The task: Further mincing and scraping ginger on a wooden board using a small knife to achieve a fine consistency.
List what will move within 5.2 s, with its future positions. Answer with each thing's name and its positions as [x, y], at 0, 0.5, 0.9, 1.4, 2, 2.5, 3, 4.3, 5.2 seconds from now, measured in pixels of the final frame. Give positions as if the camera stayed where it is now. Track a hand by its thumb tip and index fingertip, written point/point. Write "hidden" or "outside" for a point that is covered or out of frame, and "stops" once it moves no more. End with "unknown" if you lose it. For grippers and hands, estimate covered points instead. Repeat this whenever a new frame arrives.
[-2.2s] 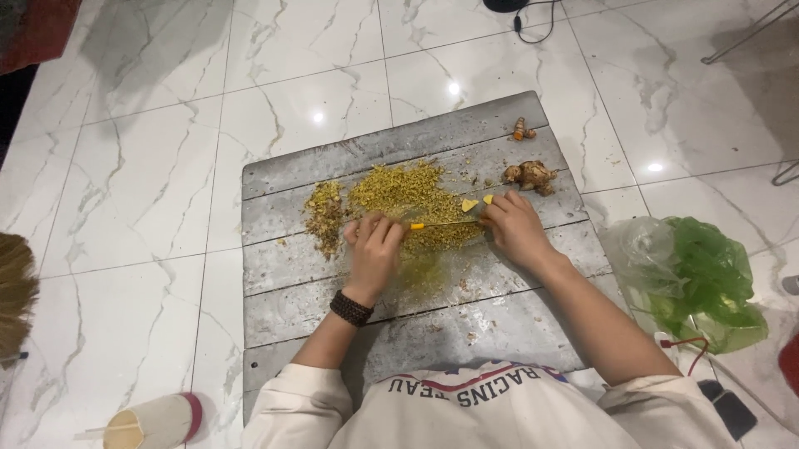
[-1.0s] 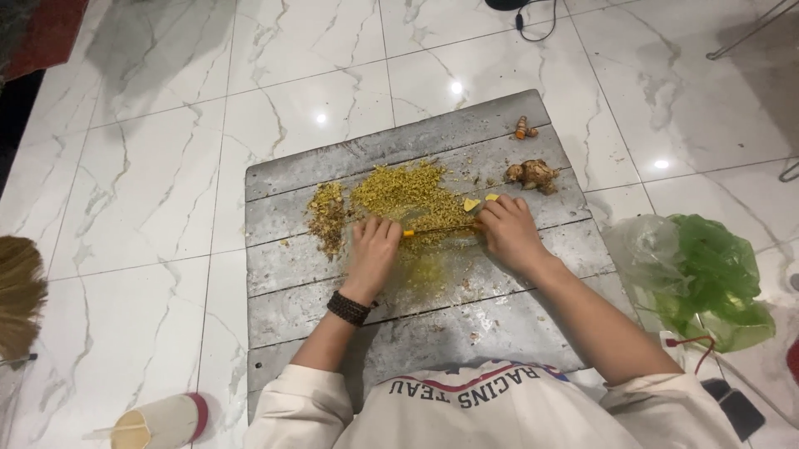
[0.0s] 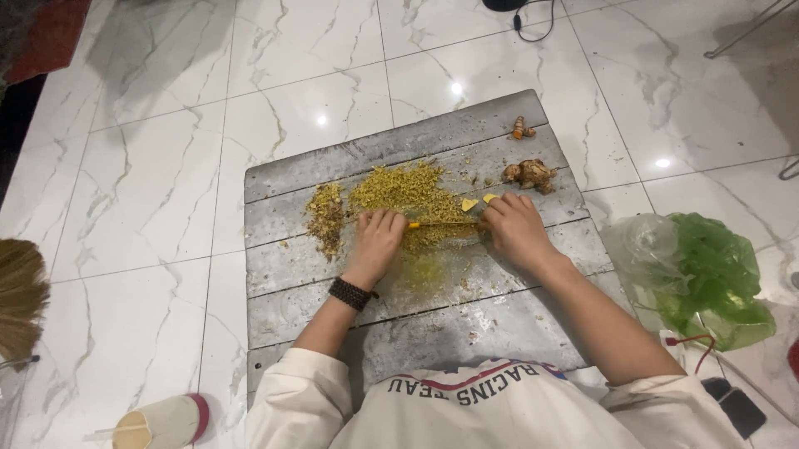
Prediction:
left hand: [405, 223]/[402, 228] [409, 217]/[408, 221] [415, 210]/[414, 218] [415, 205]/[416, 214] [404, 217]/[407, 224] [396, 225]/[403, 227] [399, 216]/[406, 218] [418, 206]/[417, 211] [409, 215]/[409, 218]

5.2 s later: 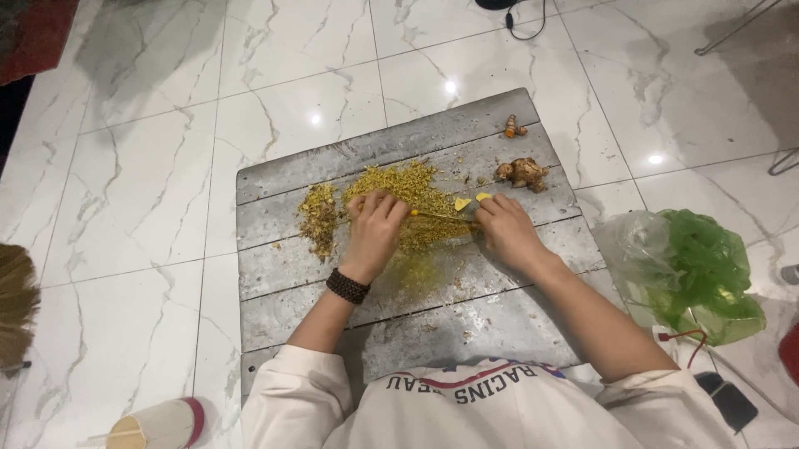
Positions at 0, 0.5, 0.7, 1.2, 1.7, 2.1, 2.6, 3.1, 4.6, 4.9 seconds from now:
small knife with yellow handle: [429, 215] [420, 223] [411, 225] [409, 229] [420, 234] [422, 223] stops
left hand: [404, 216]/[404, 219] [398, 227]/[394, 222] [382, 228]/[384, 223] [380, 237]/[381, 228] [389, 237]/[392, 235] [385, 232]/[392, 227] [382, 224]/[393, 221] [387, 225]/[398, 218] [388, 225]/[405, 219] [387, 234]/[404, 228]
right hand: [480, 226]/[479, 228] [469, 223]/[475, 224] [461, 223]/[465, 221] [461, 221]/[464, 218] [472, 219]/[478, 220] [475, 220]/[477, 222] [473, 224]/[474, 227] [475, 224]/[472, 226] [483, 226]/[482, 231] [481, 224]/[479, 225]

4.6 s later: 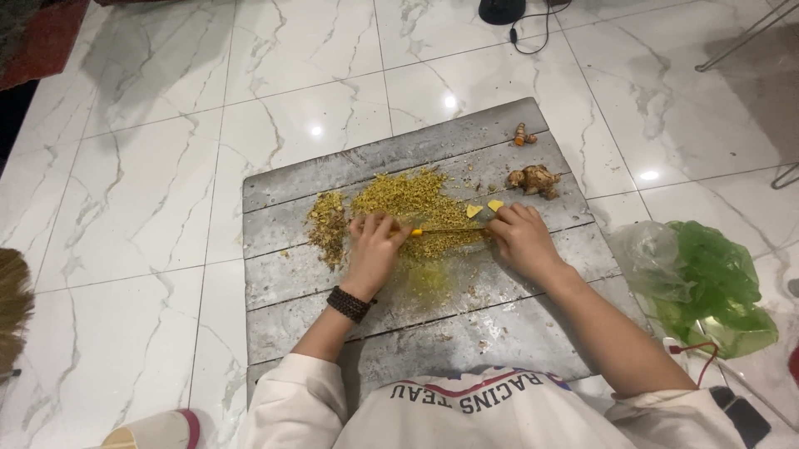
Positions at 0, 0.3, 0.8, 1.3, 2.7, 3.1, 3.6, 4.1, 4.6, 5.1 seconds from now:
small knife with yellow handle: [434, 231] [434, 230] [433, 229] [434, 226] [428, 235] [431, 238] [432, 231] [433, 247] [432, 240] [432, 239]
left hand: [397, 229]/[414, 223] [395, 238]/[412, 232] [391, 235]/[412, 223] [399, 230]/[412, 223] [397, 240]/[404, 233] [399, 238]/[408, 235] [397, 232]/[410, 228] [395, 258]/[408, 249] [397, 248]/[408, 239] [397, 243]/[409, 235]

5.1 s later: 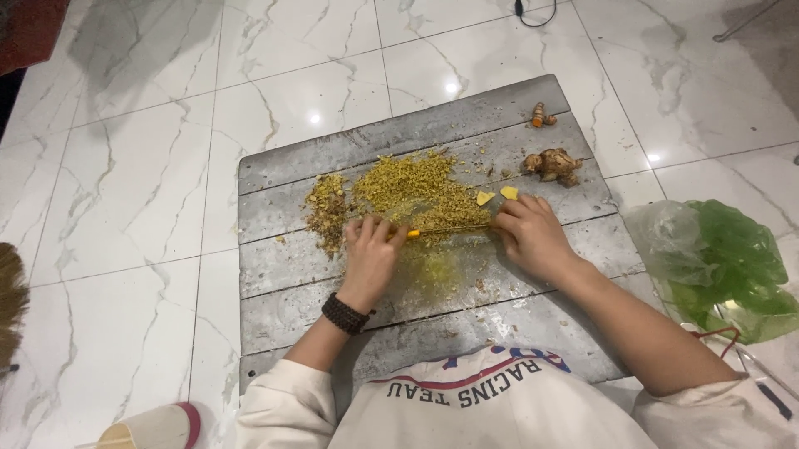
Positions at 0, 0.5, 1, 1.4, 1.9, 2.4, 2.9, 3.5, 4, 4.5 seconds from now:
left hand: [397, 237]/[409, 229] [399, 238]/[411, 229] [395, 232]/[409, 224] [391, 228]/[407, 216] [397, 223]/[408, 215] [394, 220]/[410, 213] [395, 230]/[411, 220] [393, 231]/[412, 223] [394, 235]/[406, 232] [404, 229]/[402, 230]

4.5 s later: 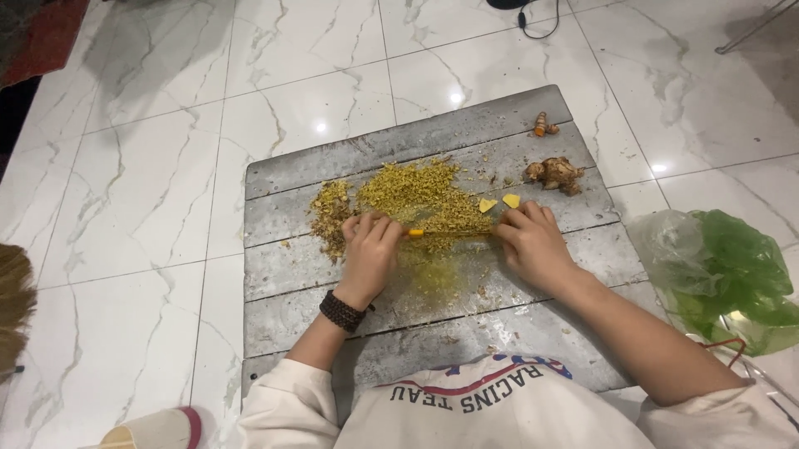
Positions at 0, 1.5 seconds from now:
small knife with yellow handle: [434, 232] [445, 214]
left hand: [408, 232]/[405, 234] [420, 205]/[418, 209]

